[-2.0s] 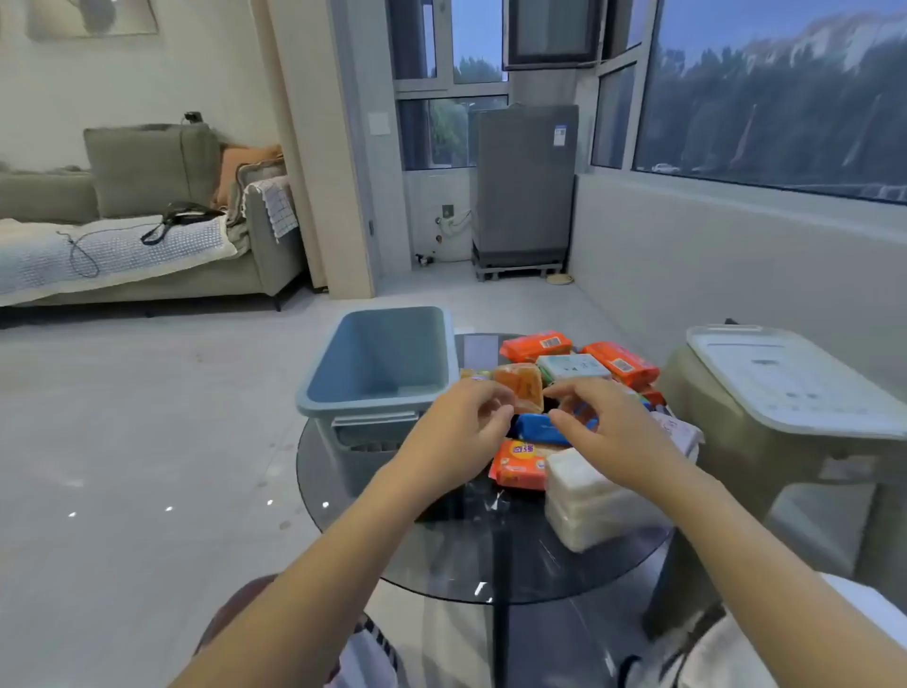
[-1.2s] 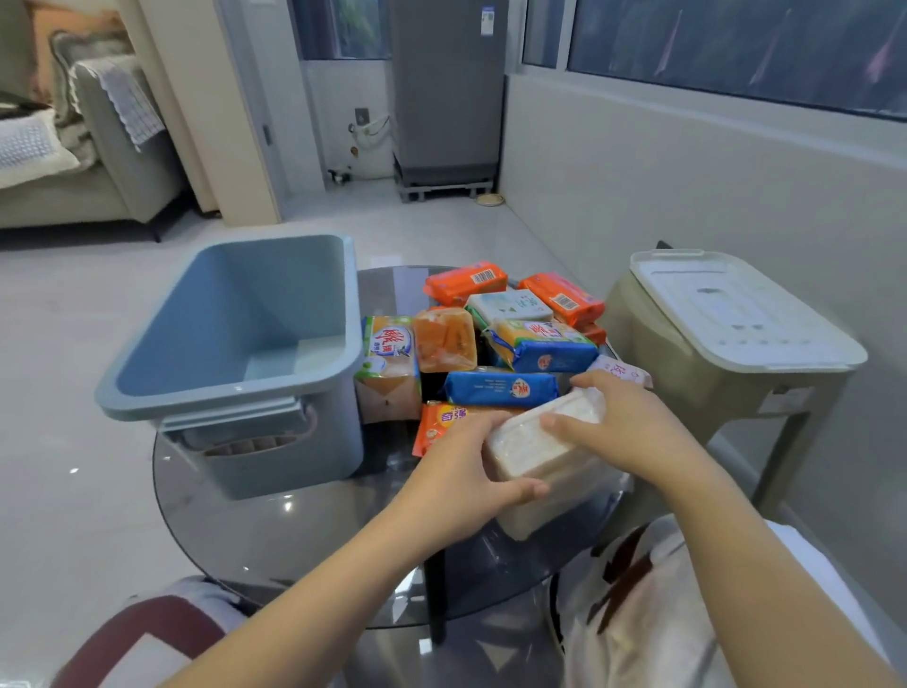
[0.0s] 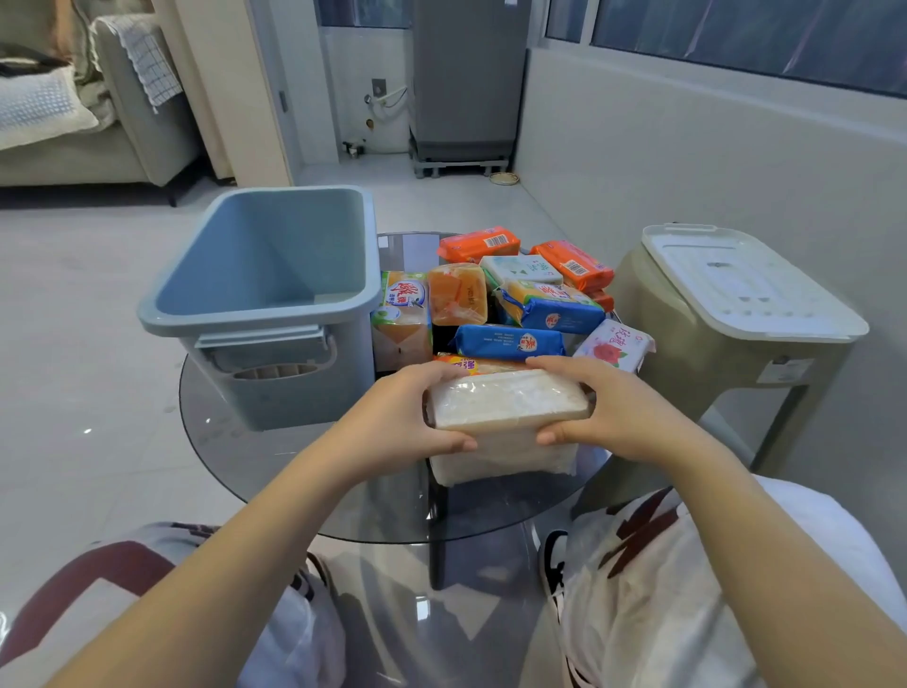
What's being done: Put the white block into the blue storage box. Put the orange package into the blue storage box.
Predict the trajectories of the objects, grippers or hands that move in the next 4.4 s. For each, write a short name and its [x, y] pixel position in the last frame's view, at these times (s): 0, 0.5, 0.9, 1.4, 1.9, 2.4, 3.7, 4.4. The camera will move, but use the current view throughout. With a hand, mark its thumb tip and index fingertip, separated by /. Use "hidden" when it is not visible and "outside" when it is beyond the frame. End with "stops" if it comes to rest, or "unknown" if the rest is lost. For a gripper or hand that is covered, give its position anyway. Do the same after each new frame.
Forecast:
white wrapped soap block: [507, 424] [497, 400] [455, 239] [274, 172] [309, 271] [330, 294] [349, 279] [344, 297]
left hand: [479, 443]/[469, 364] [468, 422]/[452, 343] [427, 251]/[401, 186] [265, 157]/[221, 132] [304, 251]/[262, 248] [330, 299]/[277, 294] [356, 274]/[344, 287] [445, 216]/[452, 201]
right hand: [529, 430]/[523, 351] [528, 397]/[528, 313] [516, 181]/[503, 135] [324, 106]/[325, 95] [364, 223]/[375, 211] [363, 225]/[369, 212] [368, 225]/[373, 210] [483, 245]/[468, 236]

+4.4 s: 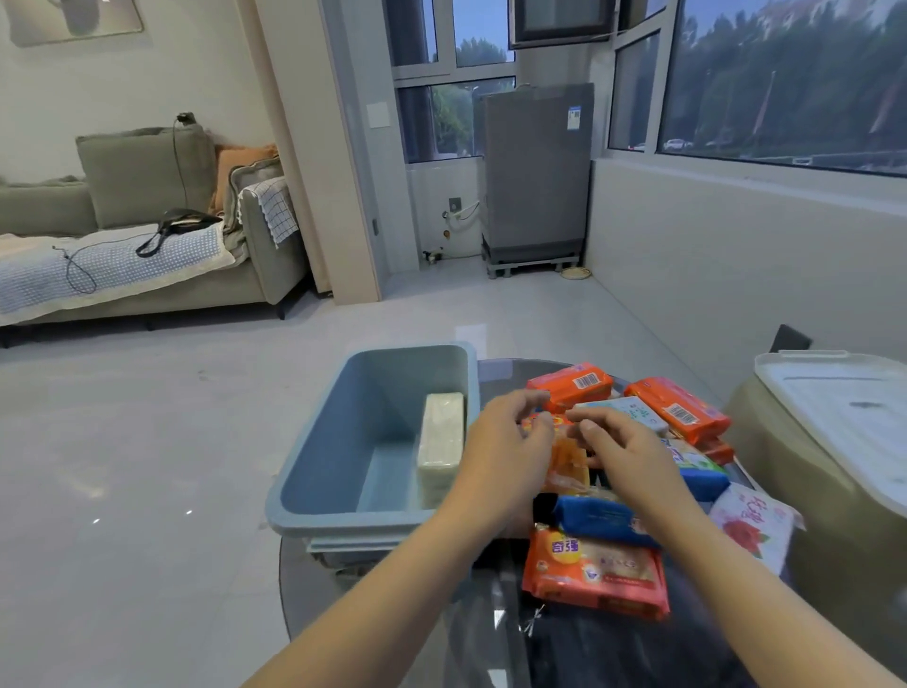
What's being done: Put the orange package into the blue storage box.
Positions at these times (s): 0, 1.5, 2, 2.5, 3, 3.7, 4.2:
orange Tide soap package: [561, 454] [580, 389] [411, 384] [363, 399] [374, 419] [372, 458] [376, 450]
left hand: [543, 404]/[548, 381] [583, 371]/[591, 380] [411, 357]/[425, 365] [334, 369]/[350, 393] [333, 394]/[334, 373] [326, 395]/[321, 376] [328, 401]/[320, 382]
right hand: [581, 420]/[564, 411] [618, 384]/[607, 367] [445, 387]/[433, 364] [371, 380]/[375, 383] [366, 401]/[370, 407] [380, 430]/[375, 437] [386, 400]/[380, 392]

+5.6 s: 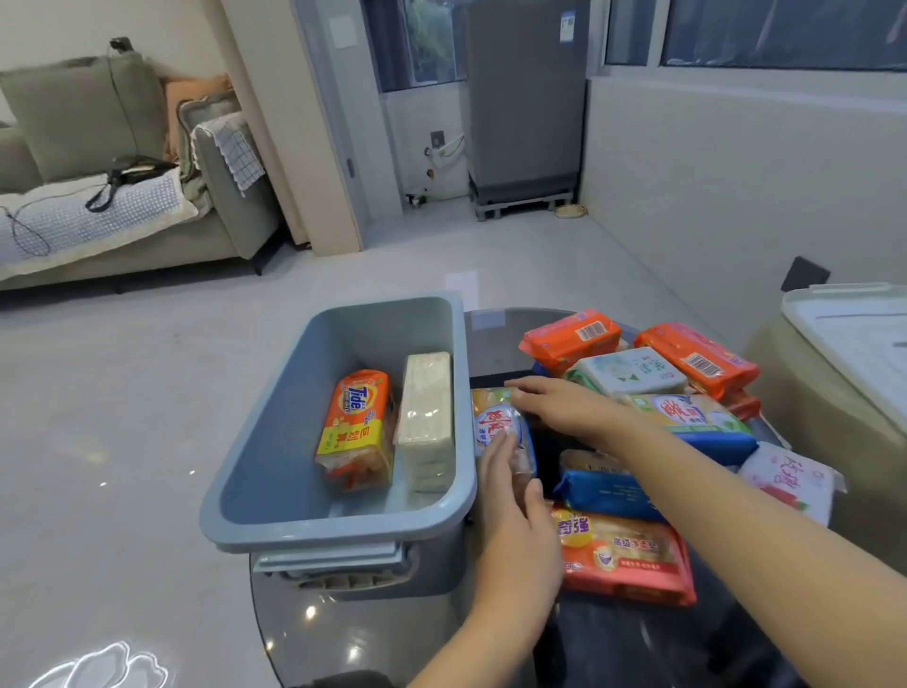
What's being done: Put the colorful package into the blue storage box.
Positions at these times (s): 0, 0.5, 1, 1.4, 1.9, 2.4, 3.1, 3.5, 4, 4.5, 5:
colorful green, blue and orange soap package: [502, 430] [509, 427] [588, 394] [541, 356] [336, 362] [326, 462] [330, 457] [332, 471] [343, 481] stops
left hand: [531, 473]/[514, 419] [529, 464]/[542, 421] [600, 430]/[594, 377] [549, 377]/[466, 287] [319, 359]/[317, 331] [258, 410]/[254, 384] [258, 426]/[237, 401] [258, 420]/[233, 398] [260, 422]/[238, 398] [253, 418]/[239, 408] [316, 406]/[316, 361]
right hand: [507, 390]/[498, 385] [514, 397]/[519, 399] [593, 342]/[608, 336] [567, 287]/[582, 293] [346, 304]/[357, 334] [315, 420]/[323, 441] [323, 412]/[332, 443] [326, 443]/[332, 465] [335, 461]/[350, 473] [342, 441]/[362, 436] [421, 381]/[392, 380]

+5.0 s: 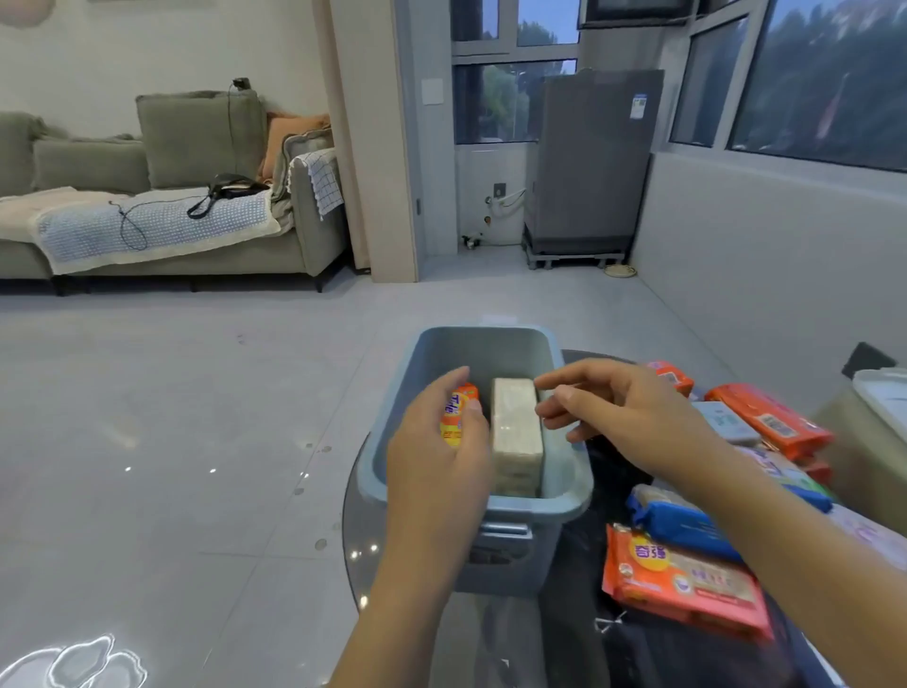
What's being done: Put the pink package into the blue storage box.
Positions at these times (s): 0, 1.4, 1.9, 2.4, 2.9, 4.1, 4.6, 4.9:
pink-orange soap package: [686, 583] [686, 583] [677, 595] [705, 594] [747, 468] [796, 404] [765, 358] [638, 354]
orange soap package with barcode: [767, 420] [767, 420] [767, 420] [767, 420] [767, 420] [811, 376] [766, 413] [640, 414]
left hand: [471, 396]/[472, 360] [706, 504]/[665, 466] [669, 558]/[615, 499] [678, 552]/[639, 488] [732, 432]/[702, 388] [814, 364]/[764, 360] [753, 306]/[720, 327] [634, 306]/[609, 321]
right hand: [555, 390]/[534, 385] [774, 515]/[789, 505] [732, 586]/[763, 558] [760, 596]/[787, 561] [791, 473]/[814, 453] [843, 394]/[827, 411] [835, 349]/[788, 382] [697, 335]/[660, 359]

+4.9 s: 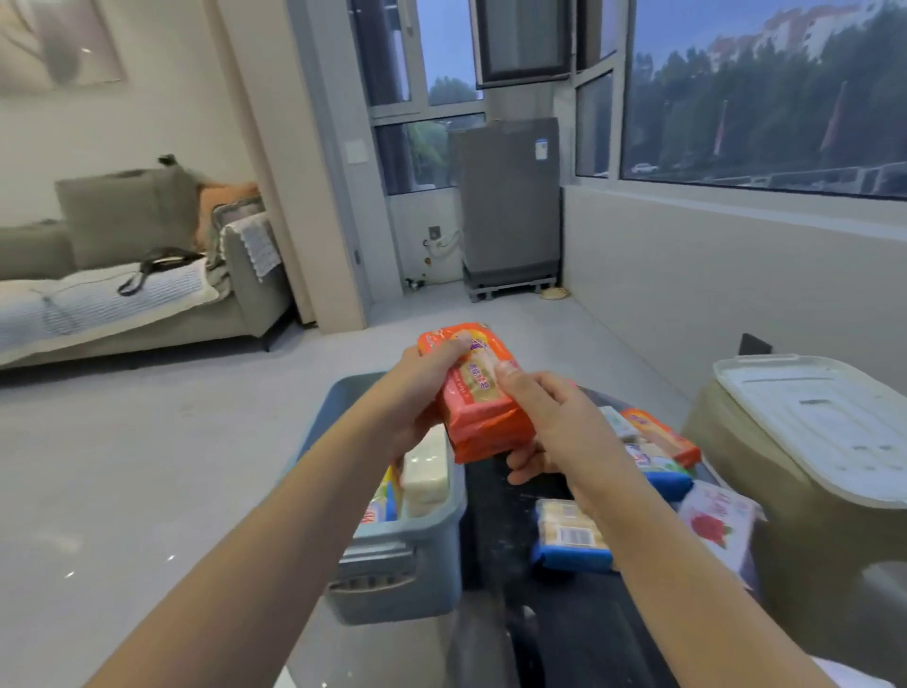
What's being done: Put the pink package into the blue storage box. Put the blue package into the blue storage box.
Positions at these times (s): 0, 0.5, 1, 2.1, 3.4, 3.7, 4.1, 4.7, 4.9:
pink-orange soap package: [475, 380] [378, 443] [401, 482] [416, 505] stops
orange soap package with barcode: [489, 430] [396, 493] [412, 524] hidden hidden hidden hidden hidden hidden
blue and tan soap package with barcode: [572, 536] [572, 536] [572, 536] [572, 536] [572, 536] [572, 536] [572, 536] [584, 549] [595, 516]
left hand: [471, 341]/[466, 354] [386, 423]/[393, 437] [408, 461]/[412, 486] [423, 509]/[391, 523] [461, 405]/[471, 407] [552, 422]/[555, 413] [565, 485]/[548, 468] [564, 529]/[543, 507] [569, 500]/[551, 474]
right hand: [498, 362]/[496, 382] [393, 420]/[407, 450] [414, 414]/[416, 424] [417, 419]/[415, 425] [531, 413]/[510, 420] [584, 428]/[570, 437] [619, 475]/[631, 489] [601, 518]/[616, 511] [609, 486]/[625, 476]

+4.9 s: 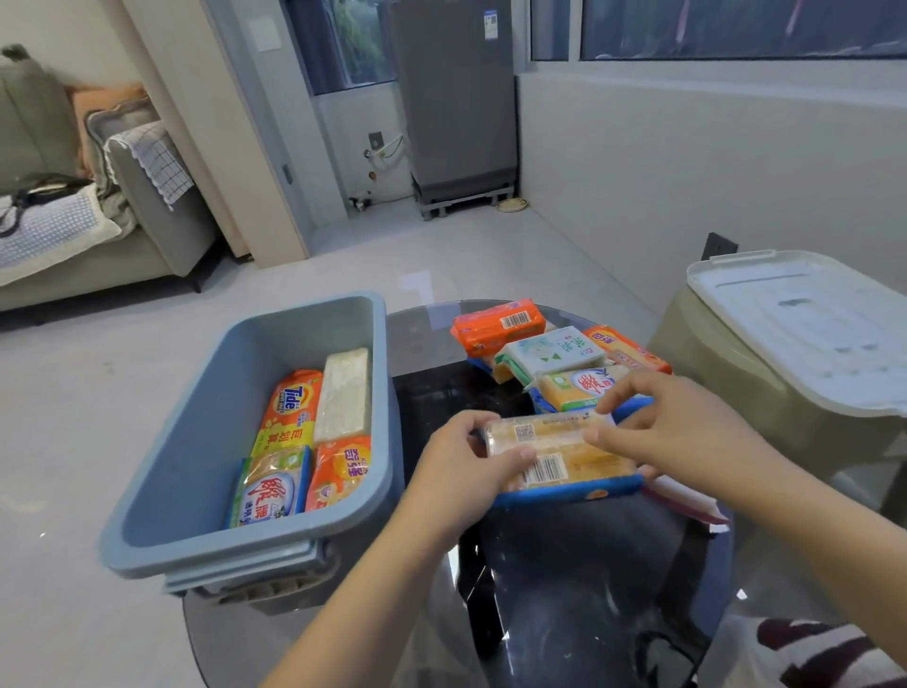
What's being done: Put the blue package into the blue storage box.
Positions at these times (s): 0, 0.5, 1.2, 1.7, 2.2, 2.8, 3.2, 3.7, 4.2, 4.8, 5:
blue and tan soap package with barcode: [561, 457] [601, 362] [598, 375] [544, 330] [363, 322] [331, 333] [333, 348] [346, 344] [334, 376] [341, 447] [349, 443]
blue and yellow soap package with logo: [584, 390] [584, 390] [610, 414] [542, 392] [343, 396] [324, 388] [327, 403] [335, 409] [325, 442] hidden hidden
left hand: [531, 448]/[510, 417] [573, 340]/[557, 329] [577, 364]/[538, 376] [535, 323]/[537, 339] [335, 316]/[362, 342] [317, 332]/[340, 341] [321, 347]/[339, 357] [345, 339]/[350, 356] [341, 364]/[348, 380] [333, 428]/[339, 452] [339, 417]/[341, 452]
right hand: [578, 430]/[596, 416] [632, 359]/[645, 334] [631, 358]/[629, 380] [571, 281]/[568, 280] [375, 257]/[387, 272] [348, 356]/[365, 312] [353, 365]/[369, 312] [351, 363]/[365, 312] [358, 348]/[363, 311] [350, 361]/[372, 315] [352, 357]/[375, 313]

